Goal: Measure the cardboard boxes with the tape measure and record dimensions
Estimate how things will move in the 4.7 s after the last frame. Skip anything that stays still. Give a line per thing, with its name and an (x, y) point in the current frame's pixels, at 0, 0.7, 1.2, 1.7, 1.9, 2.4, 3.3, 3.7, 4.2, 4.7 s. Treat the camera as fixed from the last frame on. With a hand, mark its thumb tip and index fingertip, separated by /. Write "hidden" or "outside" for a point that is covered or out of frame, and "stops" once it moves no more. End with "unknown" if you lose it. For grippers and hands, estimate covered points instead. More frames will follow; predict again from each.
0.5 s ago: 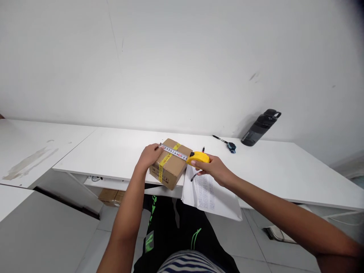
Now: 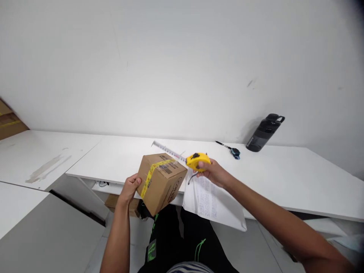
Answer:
small cardboard box with yellow tape: (161, 180) (158, 170) (159, 170) (159, 171) (160, 171) (163, 170) (170, 169) stops
yellow tape measure: (198, 161) (195, 151) (182, 153) (183, 155) (182, 155) (182, 149) (188, 163) (204, 164) (196, 159) (200, 158)
left hand: (141, 176)/(145, 173) (132, 159)/(140, 153) (152, 168)/(142, 158) stops
right hand: (197, 160)/(193, 158) (192, 157)/(188, 152) (179, 161)/(177, 157) (179, 159)/(177, 157) (179, 161)/(176, 158) (176, 153)/(177, 152) (185, 171)/(182, 158) (200, 172)/(197, 156) (192, 162)/(191, 154) (196, 162)/(196, 153)

